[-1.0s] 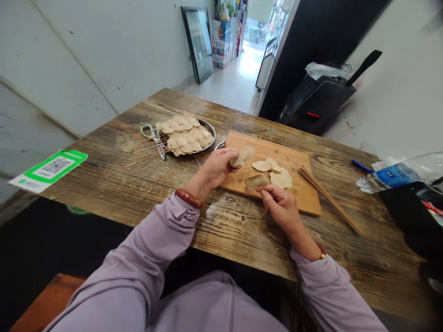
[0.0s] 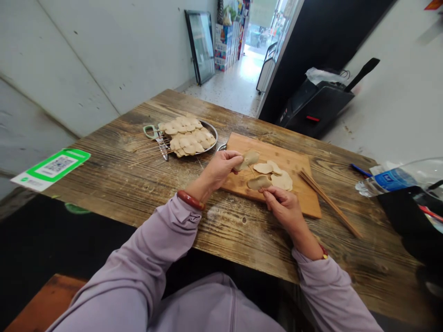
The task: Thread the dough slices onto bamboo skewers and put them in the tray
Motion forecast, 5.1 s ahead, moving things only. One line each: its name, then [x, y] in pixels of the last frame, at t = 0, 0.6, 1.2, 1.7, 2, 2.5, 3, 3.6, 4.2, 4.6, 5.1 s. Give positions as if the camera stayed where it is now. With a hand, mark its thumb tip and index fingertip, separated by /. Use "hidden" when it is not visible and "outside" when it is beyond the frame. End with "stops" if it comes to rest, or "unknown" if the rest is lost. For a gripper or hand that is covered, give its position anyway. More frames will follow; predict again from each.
bamboo skewer with dough slice: [260, 183] [258, 183] [258, 183] [258, 181] [255, 182] [251, 178] stops
left hand: [246, 161]/[245, 165] [246, 159]/[246, 164] [248, 162]/[245, 170] [252, 155]/[248, 162] [253, 154]/[247, 159] [252, 155]/[247, 160] [251, 155]/[248, 162] [257, 162]/[251, 167] [256, 159]/[250, 167] [254, 155]/[254, 159] [258, 160]/[254, 163]

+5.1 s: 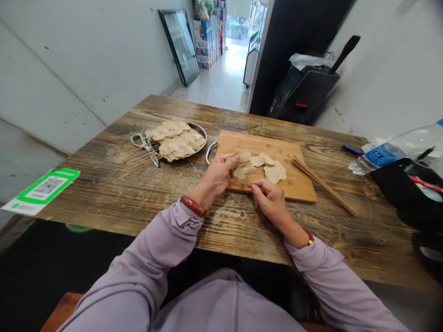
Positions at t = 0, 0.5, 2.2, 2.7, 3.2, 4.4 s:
bamboo skewer with dough slice: [245, 172] [247, 173] [298, 164] [296, 161] [284, 166] [254, 187]
oval dough slice: [242, 158] [245, 160] [300, 149] [298, 149] [282, 153] [248, 175]
oval dough slice: [258, 160] [258, 160] [258, 160] [258, 158] [245, 162] [229, 152]
right hand: [250, 185]/[248, 190] [250, 184]/[251, 193] [294, 163]/[296, 169] [293, 160]/[295, 167] [286, 169]/[286, 175] [250, 187]/[255, 197]

